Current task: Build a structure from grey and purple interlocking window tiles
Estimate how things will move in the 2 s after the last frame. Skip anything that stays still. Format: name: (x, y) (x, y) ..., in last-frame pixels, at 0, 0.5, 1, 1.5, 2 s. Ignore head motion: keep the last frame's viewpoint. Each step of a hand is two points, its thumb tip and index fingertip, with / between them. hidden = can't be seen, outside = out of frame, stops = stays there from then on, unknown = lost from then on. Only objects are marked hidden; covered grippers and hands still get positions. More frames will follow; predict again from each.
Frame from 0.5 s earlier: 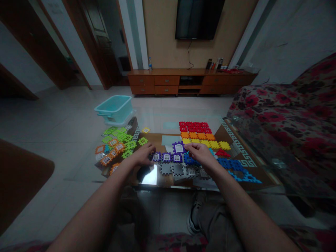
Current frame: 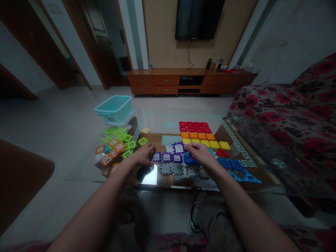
left hand: (153, 163)/(155, 154) (152, 163)/(155, 154) (153, 163)/(155, 154) (152, 163)/(155, 150) (167, 162)/(169, 147)

